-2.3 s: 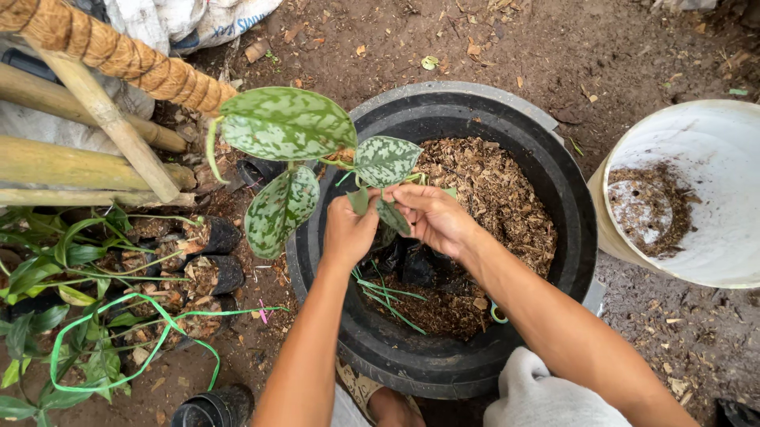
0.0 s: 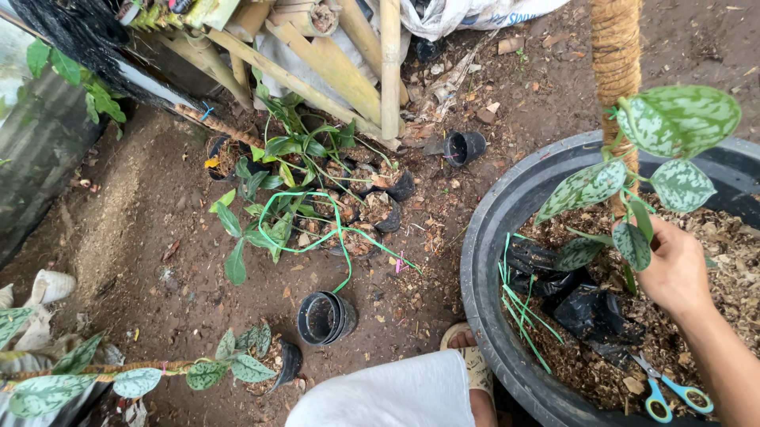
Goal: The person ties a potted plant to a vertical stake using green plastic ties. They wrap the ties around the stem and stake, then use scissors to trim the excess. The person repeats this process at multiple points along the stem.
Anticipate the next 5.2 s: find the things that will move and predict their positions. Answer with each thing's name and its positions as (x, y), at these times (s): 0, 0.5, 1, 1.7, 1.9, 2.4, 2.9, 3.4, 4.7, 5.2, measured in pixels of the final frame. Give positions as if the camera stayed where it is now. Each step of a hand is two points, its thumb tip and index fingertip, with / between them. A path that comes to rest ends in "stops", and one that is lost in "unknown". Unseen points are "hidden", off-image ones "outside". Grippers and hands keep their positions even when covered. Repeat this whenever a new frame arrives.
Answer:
potted variegated plant with coir stake: (623, 178) (619, 169) (617, 170) (563, 169) (561, 168) (561, 172) (555, 175) (561, 179) (557, 189) (591, 184)
right hand: (617, 233)/(624, 225) (617, 235)/(625, 221) (621, 230)/(617, 224) (614, 229)/(608, 233) (614, 233)/(605, 236) (614, 231)/(601, 234) (612, 233)/(605, 238) (623, 236)/(625, 233) (635, 247)/(629, 231) (630, 242)/(625, 241)

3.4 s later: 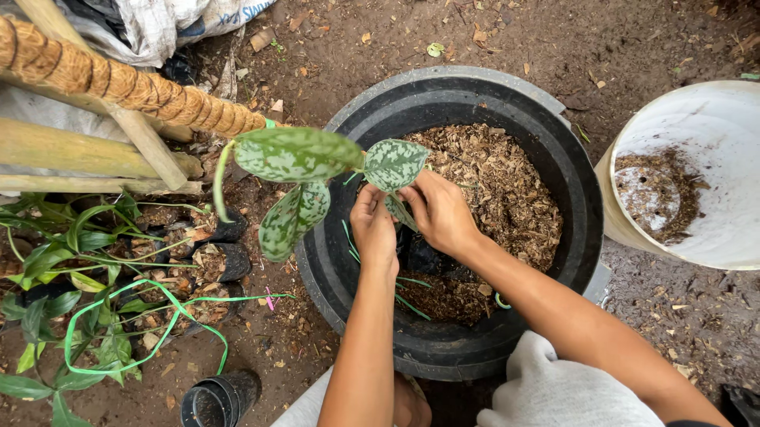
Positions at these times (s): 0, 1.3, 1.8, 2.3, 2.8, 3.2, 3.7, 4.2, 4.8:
potted variegated plant with coir stake: (338, 161) (343, 171) (365, 155) (358, 151) (357, 160) (351, 165) (339, 171) stops
left hand: (386, 192)/(391, 180) (369, 186)/(375, 185) (402, 204)/(397, 188) (396, 191)/(399, 188) (396, 192)/(390, 181) (388, 193)/(383, 176) (389, 203)/(360, 173) (389, 208)/(375, 185) (383, 203)/(366, 181)
right hand: (405, 190)/(406, 187) (423, 193)/(411, 181) (421, 187)/(418, 189) (411, 195)/(412, 188) (413, 217)/(408, 194) (411, 196)/(413, 201) (410, 187)/(412, 197) (404, 194)/(404, 203) (404, 198)/(399, 200)

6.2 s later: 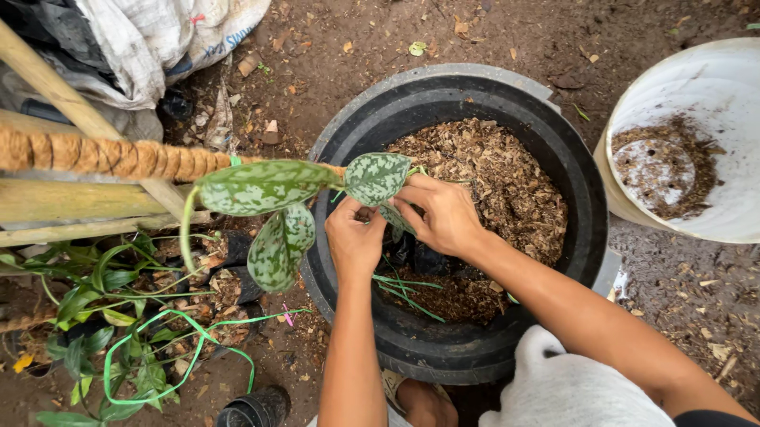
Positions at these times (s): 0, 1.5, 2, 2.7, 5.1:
potted variegated plant with coir stake: (329, 177) (336, 163) (337, 151) (335, 165) (334, 166)
left hand: (383, 206)/(378, 201) (390, 198)/(385, 186) (394, 196)/(388, 181) (379, 203)/(371, 205) outside
right hand: (395, 205)/(395, 198) (400, 195)/(397, 190) (402, 189)/(394, 194) (394, 202)/(394, 202) (501, 280)/(503, 272)

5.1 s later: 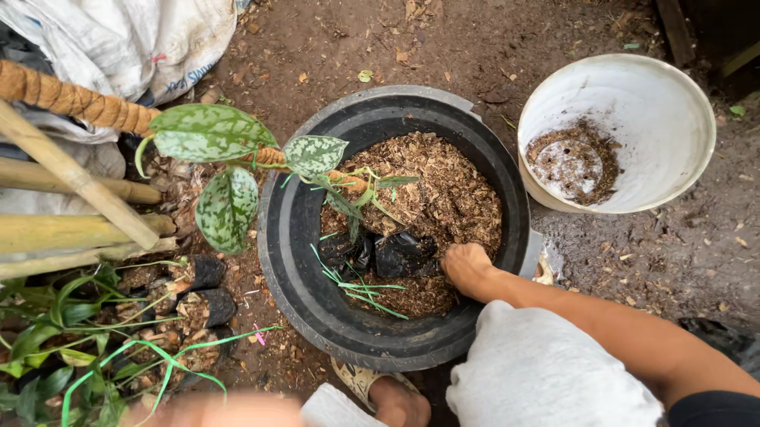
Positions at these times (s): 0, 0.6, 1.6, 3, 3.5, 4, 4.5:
potted variegated plant with coir stake: (275, 160) (297, 151) (306, 156) (293, 153) (295, 153) (302, 153) (302, 152)
left hand: (146, 419)/(134, 411) (358, 191)/(337, 184) (349, 191)/(343, 181) (350, 184)/(340, 177) (346, 187)/(339, 178) (348, 186)/(342, 180) (351, 187)/(343, 185)
right hand: (456, 275)/(458, 268) (450, 259)/(455, 246) (371, 203)/(360, 198) (360, 180)/(360, 167) (368, 193)/(367, 195) (361, 188)/(362, 185) (366, 183)/(364, 186)

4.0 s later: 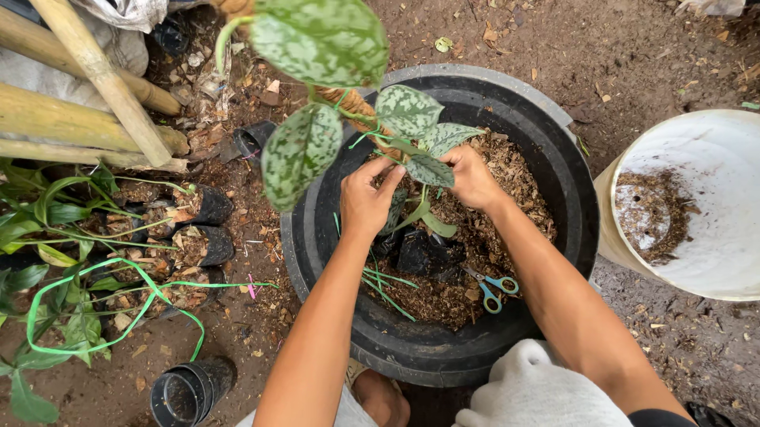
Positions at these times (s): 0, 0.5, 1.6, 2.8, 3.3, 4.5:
potted variegated plant with coir stake: (360, 114) (359, 114) (349, 112) (345, 110) (343, 108) (340, 106)
right hand: (413, 174)/(415, 170) (419, 169)/(416, 172) (410, 181)/(422, 175) (411, 186)/(410, 174) (413, 175)/(412, 158) (408, 166)/(406, 154)

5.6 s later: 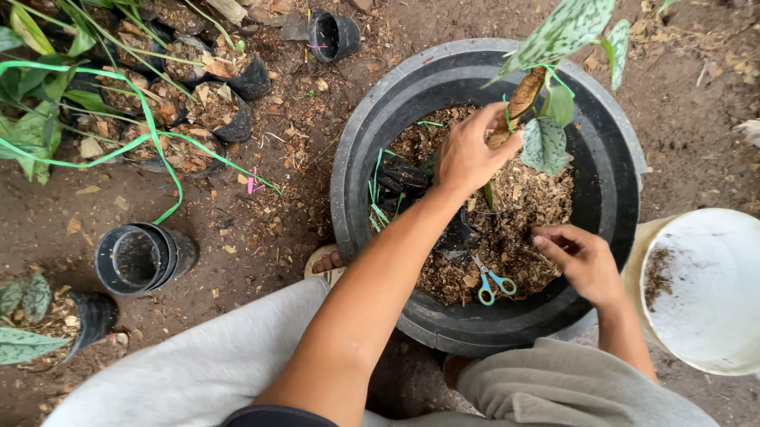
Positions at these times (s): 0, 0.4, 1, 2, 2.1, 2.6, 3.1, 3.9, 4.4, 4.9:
potted variegated plant with coir stake: (534, 83) (536, 75) (556, 56) (556, 56) (556, 56) (556, 56) (556, 56) (556, 56) (558, 42) (573, 45)
blue-handled scissors: (489, 280) (487, 283) (489, 287) (644, 176) (699, 136) outside outside (735, 121) (581, 149) (617, 138)
left hand: (521, 139)/(506, 108) (513, 120)/(495, 92) (480, 99)/(472, 70) outside/(273, 369) outside/(255, 404) outside/(342, 405) (429, 418)/(379, 369) (478, 95)/(462, 65) (519, 79)/(496, 64) (534, 76)/(529, 51)
right hand: (536, 242)/(535, 233) (489, 300)/(494, 269) (483, 280)/(497, 267) (633, 198)/(668, 166) (683, 171)/(713, 141) outside outside (714, 165)/(751, 139) (566, 173)/(579, 170) (609, 165)/(601, 169)

